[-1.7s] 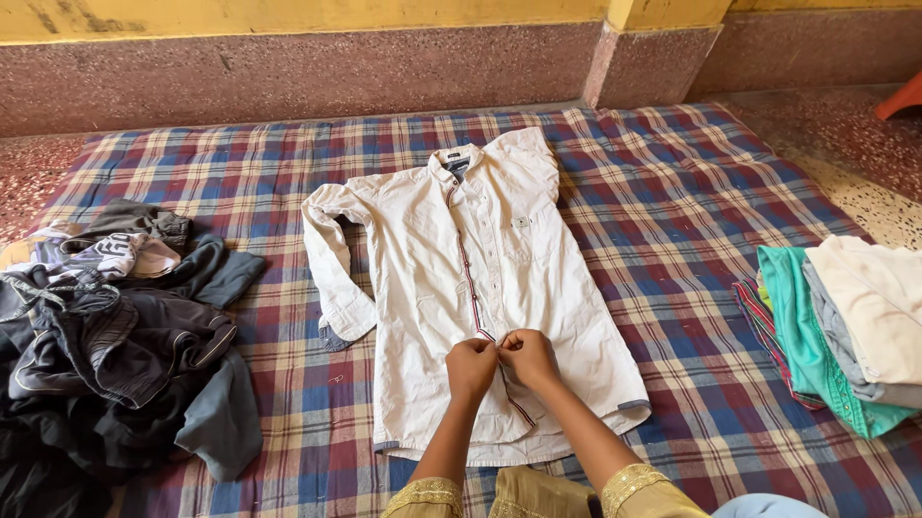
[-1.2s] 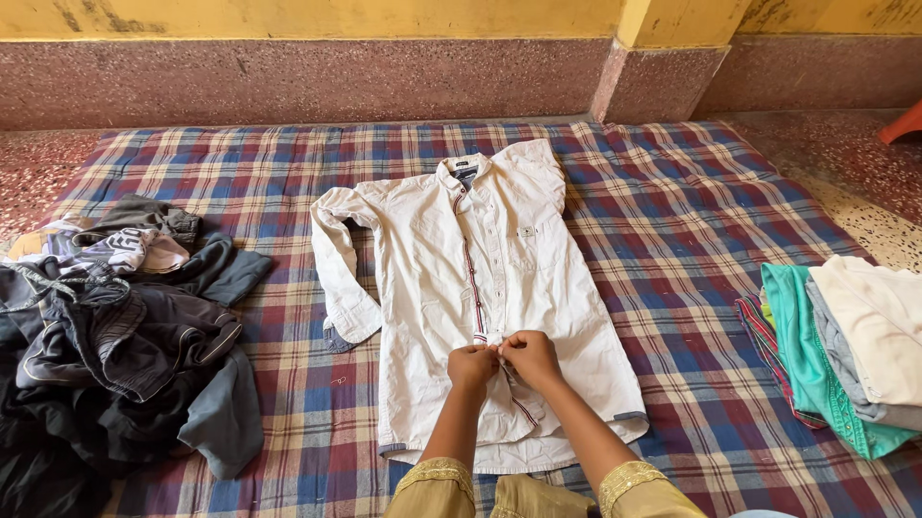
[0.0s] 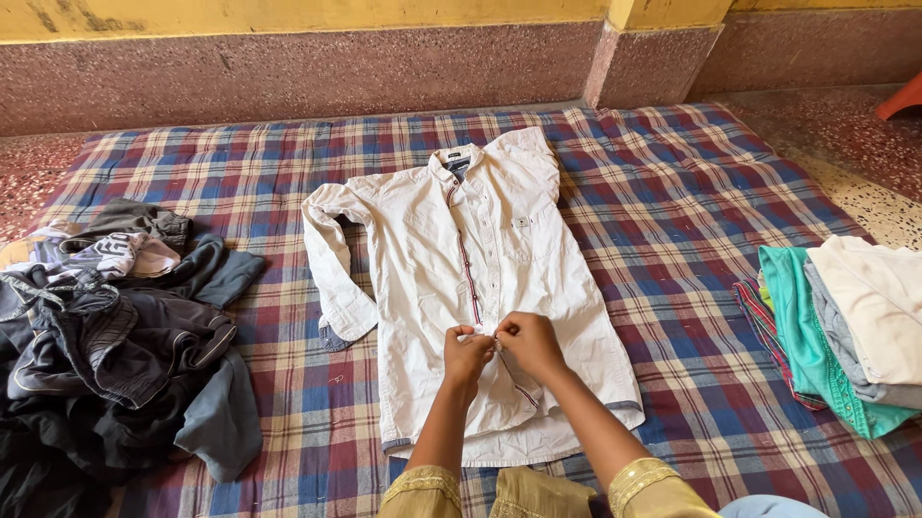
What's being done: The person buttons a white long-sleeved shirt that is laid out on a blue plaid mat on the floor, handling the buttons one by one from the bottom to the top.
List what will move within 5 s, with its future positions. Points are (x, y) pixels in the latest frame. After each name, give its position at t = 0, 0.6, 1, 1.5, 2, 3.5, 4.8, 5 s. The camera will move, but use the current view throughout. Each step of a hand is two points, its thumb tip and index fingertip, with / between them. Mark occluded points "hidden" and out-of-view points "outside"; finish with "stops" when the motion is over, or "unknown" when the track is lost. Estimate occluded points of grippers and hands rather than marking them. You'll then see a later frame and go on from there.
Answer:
left hand: (491, 340)/(472, 329) (484, 344)/(473, 334) (441, 388)/(443, 383) (473, 374)/(463, 373) (493, 379)/(487, 369) (482, 369)/(478, 366) (490, 360)/(488, 361) (488, 364)/(484, 364)
right hand: (501, 334)/(499, 333) (513, 349)/(506, 340) (567, 380)/(558, 378) (533, 376)/(546, 376) (508, 363)/(517, 361) (493, 374)/(491, 370) (498, 363)/(498, 364) (498, 363)/(495, 364)

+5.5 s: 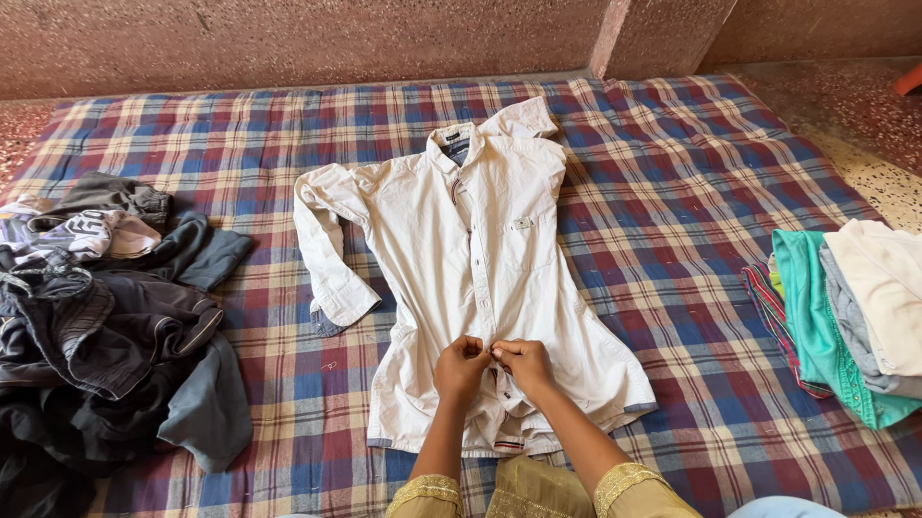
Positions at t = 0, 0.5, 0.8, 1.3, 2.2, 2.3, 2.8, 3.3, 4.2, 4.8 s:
left hand: (489, 354)/(483, 349) (494, 356)/(495, 336) (485, 327)/(490, 319) (478, 322)/(481, 293) (483, 306)/(482, 305) stops
right hand: (496, 351)/(491, 349) (505, 343)/(504, 352) (497, 305)/(508, 310) (497, 311)/(506, 304) (497, 314)/(499, 305) (498, 315)/(500, 306) (499, 311)/(495, 312) stops

